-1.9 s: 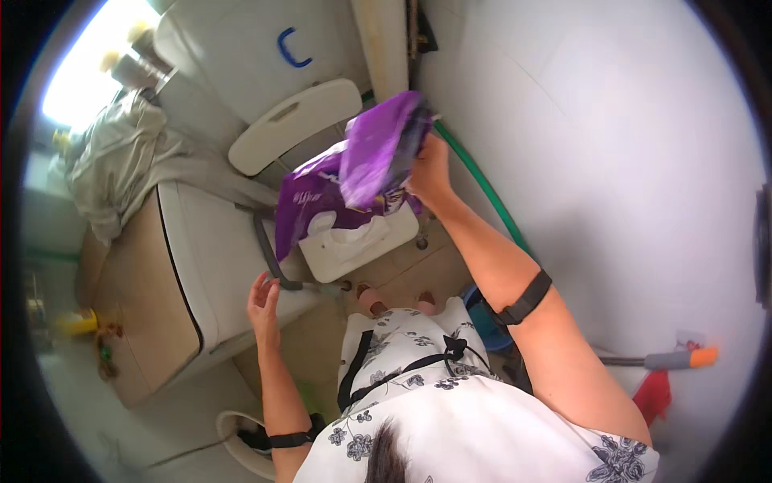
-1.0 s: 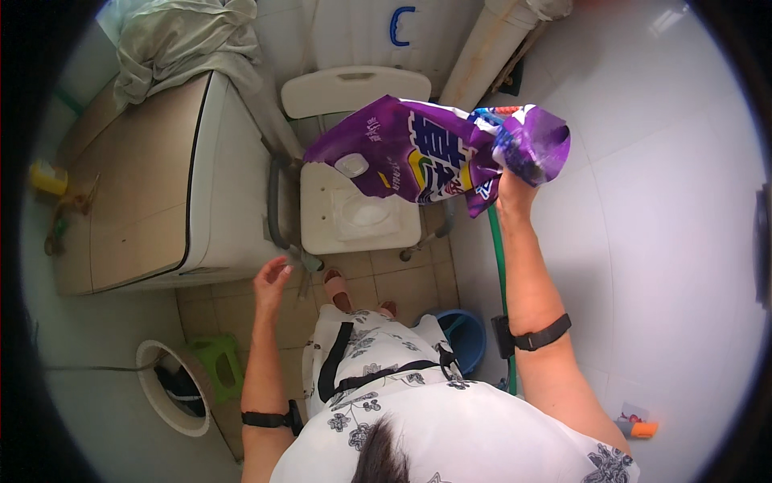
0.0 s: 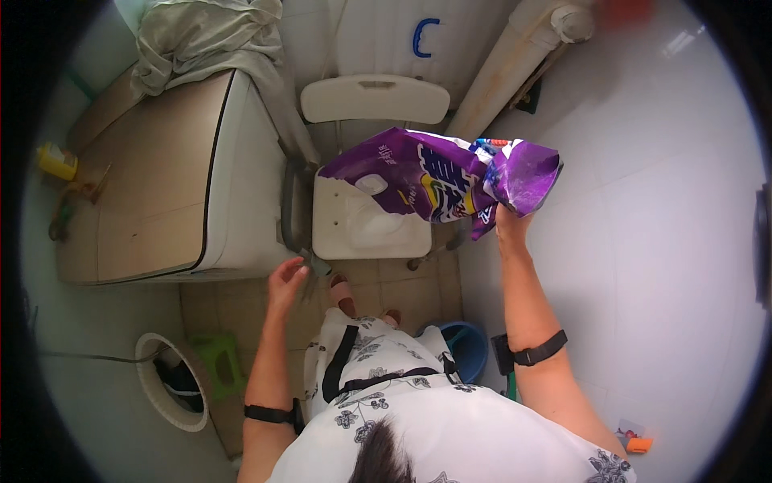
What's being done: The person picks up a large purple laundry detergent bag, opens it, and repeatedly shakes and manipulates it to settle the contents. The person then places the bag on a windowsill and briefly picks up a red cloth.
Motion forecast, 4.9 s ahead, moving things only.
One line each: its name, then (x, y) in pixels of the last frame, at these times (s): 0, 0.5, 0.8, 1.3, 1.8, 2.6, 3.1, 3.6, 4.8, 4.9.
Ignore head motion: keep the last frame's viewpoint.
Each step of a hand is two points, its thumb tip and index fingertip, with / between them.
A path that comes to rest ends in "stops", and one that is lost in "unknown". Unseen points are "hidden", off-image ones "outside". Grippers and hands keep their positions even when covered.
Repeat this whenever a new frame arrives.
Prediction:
purple laundry detergent bag: (444, 178) (439, 175) (470, 158) (484, 142) (484, 134) (542, 216) (540, 204) (536, 198) (605, 285) (599, 277)
left hand: (305, 269)/(301, 260) (306, 250)/(301, 239) (325, 226)/(313, 209) (355, 173)/(344, 167) (396, 173)/(403, 169) (402, 236)/(411, 232) (403, 230)/(412, 227) (404, 232)/(412, 230) (443, 281)/(454, 279) (440, 279)/(452, 276)
right hand: (487, 193)/(516, 178) (493, 181)/(507, 171) (535, 171)/(547, 162) (562, 162)/(562, 155) (564, 154)/(562, 148) (627, 259)/(632, 237) (637, 239)/(638, 215) (646, 213)/(646, 197) (684, 360)/(690, 340) (677, 353)/(681, 330)

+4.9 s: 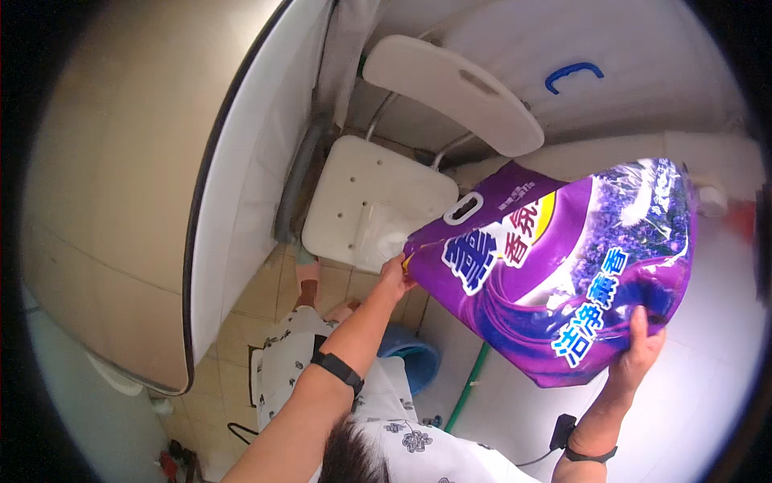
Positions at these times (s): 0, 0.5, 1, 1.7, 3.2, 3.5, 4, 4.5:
purple laundry detergent bag: (561, 263) (555, 234) (558, 222) (583, 259) (547, 225) (555, 237) (562, 235) (542, 229)
left hand: (403, 254)/(415, 258) (405, 245)/(416, 248) (399, 236)/(409, 238) (408, 253)/(418, 258) (390, 235)/(399, 242) (387, 236)/(396, 243) (387, 228)/(393, 237) (387, 223)/(396, 232)
right hand: (643, 311)/(643, 293) (623, 296)/(633, 272) (637, 281)/(645, 256) (657, 339)/(673, 307) (608, 282)/(620, 246) (613, 277)/(620, 246) (596, 287)/(601, 260) (597, 294)/(601, 269)

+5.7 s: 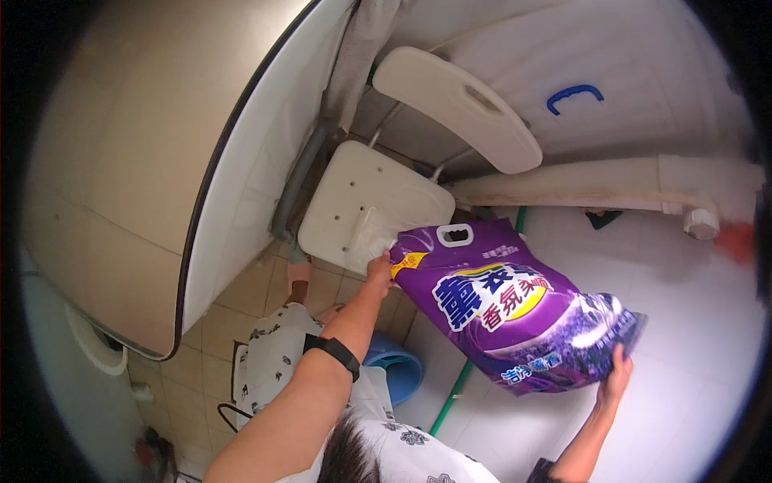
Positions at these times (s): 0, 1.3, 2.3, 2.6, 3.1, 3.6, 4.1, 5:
purple laundry detergent bag: (509, 308) (544, 305) (547, 297) (552, 280) (557, 277) (558, 268) (559, 260) (568, 261)
left hand: (387, 249)/(394, 255) (393, 246)/(404, 250) (410, 231)/(417, 237) (407, 232)/(409, 230) (410, 235)/(413, 235) (404, 226)/(409, 227) (397, 213)/(405, 215) (412, 203)/(425, 209)
right hand: (620, 345)/(612, 342) (638, 423)/(653, 388) (660, 394)/(657, 370) (663, 385)/(662, 361) (667, 387)/(673, 368) (668, 403)/(686, 353) (665, 402)/(676, 373) (676, 380)/(685, 353)

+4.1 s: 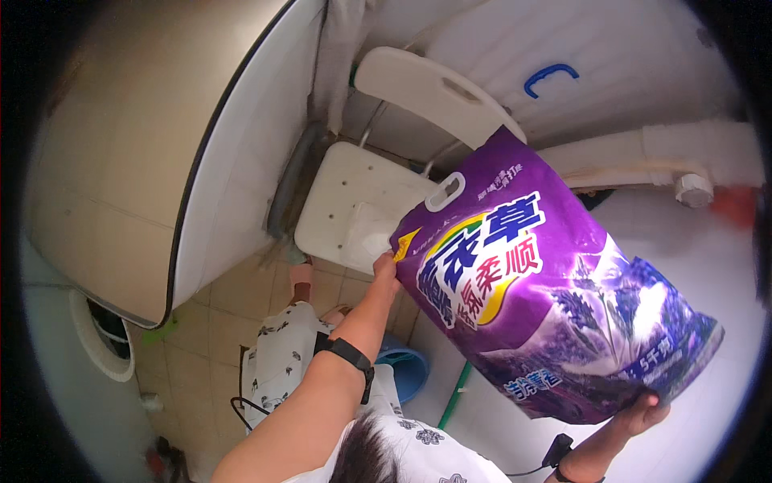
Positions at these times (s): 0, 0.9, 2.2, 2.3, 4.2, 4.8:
purple laundry detergent bag: (543, 287) (550, 289) (548, 287) (547, 286) (541, 266) (540, 269)
left hand: (390, 246)/(399, 247) (402, 239)/(416, 242) (399, 262)/(402, 251) (398, 262)/(402, 251) (400, 251)/(406, 253) (399, 250)/(411, 253)
right hand: (648, 423)/(665, 391) (662, 400)/(674, 371) (657, 368)/(660, 348) (659, 358)/(659, 339) (638, 352)/(652, 331) (629, 362)/(640, 343)

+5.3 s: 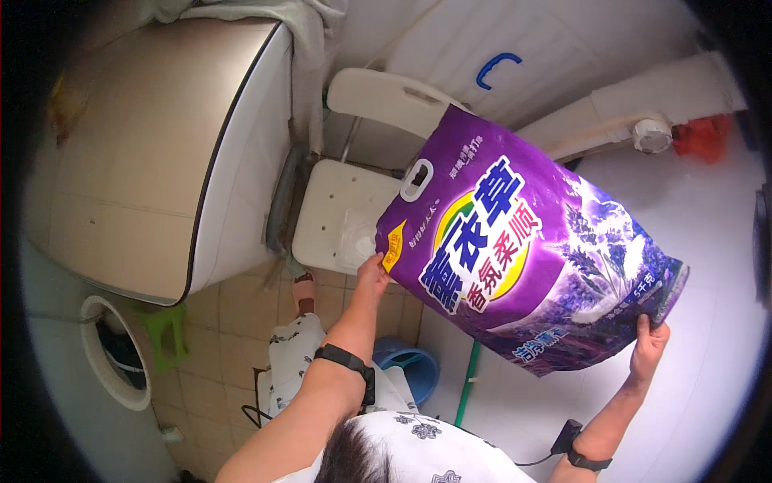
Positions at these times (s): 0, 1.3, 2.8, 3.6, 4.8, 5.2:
purple laundry detergent bag: (521, 244) (503, 240) (532, 107) (431, 229) (461, 216) (474, 223)
left hand: (380, 252)/(384, 251) (405, 248)/(416, 253) (332, 24)/(349, 4) (335, 105)/(327, 119) (431, 187)/(419, 188) (443, 214)/(420, 205)
right hand: (642, 315)/(635, 312) (633, 318)/(635, 311) (570, 222)/(560, 208) (540, 229)/(534, 227) (552, 258)/(567, 234) (525, 238)/(569, 209)

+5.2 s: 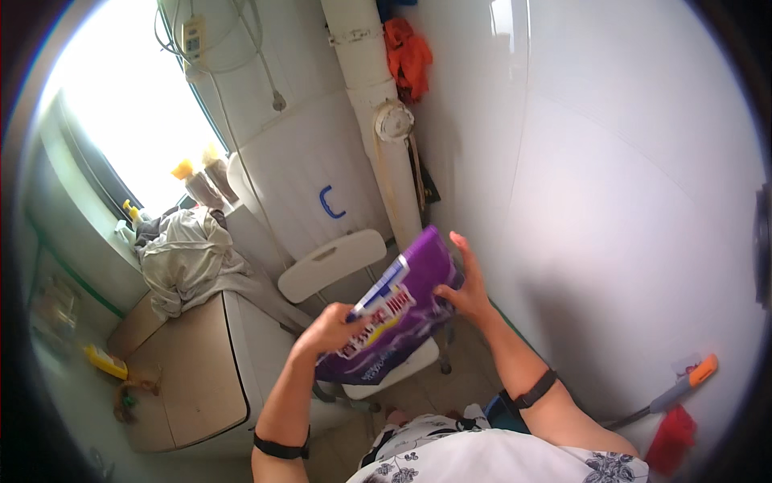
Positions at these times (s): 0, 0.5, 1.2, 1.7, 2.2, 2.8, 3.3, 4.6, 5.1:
purple laundry detergent bag: (392, 312) (437, 365) (453, 412) (459, 394) (425, 350) (424, 338) (413, 337) (354, 355) (253, 318)
left hand: (369, 321)/(363, 323) (400, 383)/(413, 379) (411, 417)/(419, 399) (422, 387)/(426, 371) (393, 319)/(386, 315) (374, 331)/(383, 325) (399, 348)/(396, 344) (349, 369)/(342, 314) (258, 333)/(238, 314)
right hand: (434, 292)/(457, 242) (441, 336)/(452, 322) (429, 392)/(438, 395) (440, 360)/(446, 358) (457, 355)/(436, 329) (440, 329)/(440, 321) (432, 325)/(446, 298) (352, 348)/(350, 334) (269, 339)/(243, 305)

